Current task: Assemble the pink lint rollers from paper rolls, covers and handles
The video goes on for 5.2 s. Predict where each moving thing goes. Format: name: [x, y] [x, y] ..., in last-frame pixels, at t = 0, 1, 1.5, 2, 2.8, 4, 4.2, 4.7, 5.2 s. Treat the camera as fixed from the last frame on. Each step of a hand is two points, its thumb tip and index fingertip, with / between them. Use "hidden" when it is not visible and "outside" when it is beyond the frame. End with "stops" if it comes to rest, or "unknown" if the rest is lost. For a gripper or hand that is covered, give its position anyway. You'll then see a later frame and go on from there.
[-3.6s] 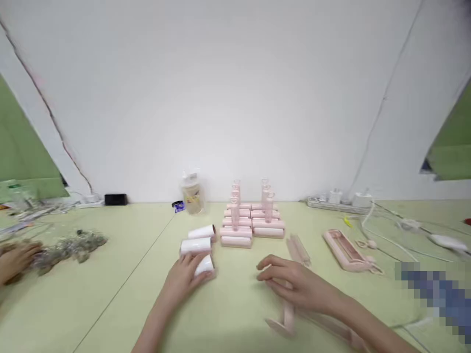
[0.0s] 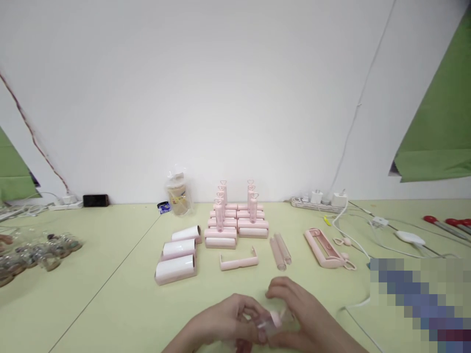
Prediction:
pink U-shaped roller bracket: [238, 262] [238, 262] [238, 262] [238, 262] [301, 221] [319, 253] stops
translucent pink handle tube: [263, 326] [275, 311] [281, 305] [283, 247] [276, 251] stops
pink handle end cap with ring: [277, 319] [338, 272] [344, 244] hidden hidden hidden hidden hidden hidden
pink lint roller with handle: [221, 236] [221, 236] [221, 236] [221, 236] [221, 236] [221, 236] [220, 237] [242, 279] [266, 252]
translucent pink roller cover: [221, 245] [221, 245] [221, 245] [221, 245] [221, 245] [221, 245] [218, 245] [241, 292] [246, 273]
right hand: [269, 332]/[268, 306] [343, 279]/[344, 291] [350, 243]/[356, 251] [289, 250]/[285, 234] [294, 229]/[295, 219] [244, 232]/[240, 226] [222, 244]/[222, 234] [245, 286]/[243, 273] [281, 261]/[275, 254]

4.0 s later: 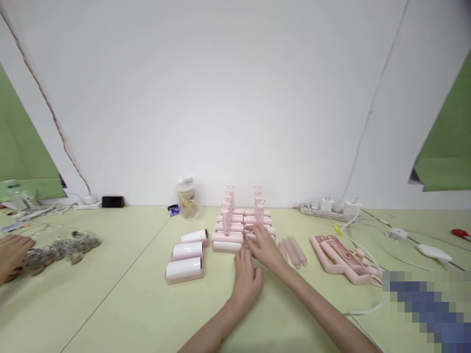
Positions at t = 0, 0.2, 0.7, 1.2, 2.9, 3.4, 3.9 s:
pink lint roller with handle: [227, 240] [226, 241] [247, 282] [271, 257] [266, 351] [267, 352] [265, 348]
translucent pink roller cover: [227, 249] [224, 249] [246, 295] [251, 277] stops
left hand: [253, 270]/[258, 258] [224, 288]/[230, 285] [235, 296]/[220, 266] [241, 283]/[230, 254] unknown
right hand: [250, 237]/[246, 230] [228, 247]/[229, 238] [250, 290]/[249, 277] [285, 267]/[280, 259] outside outside outside/[269, 339]

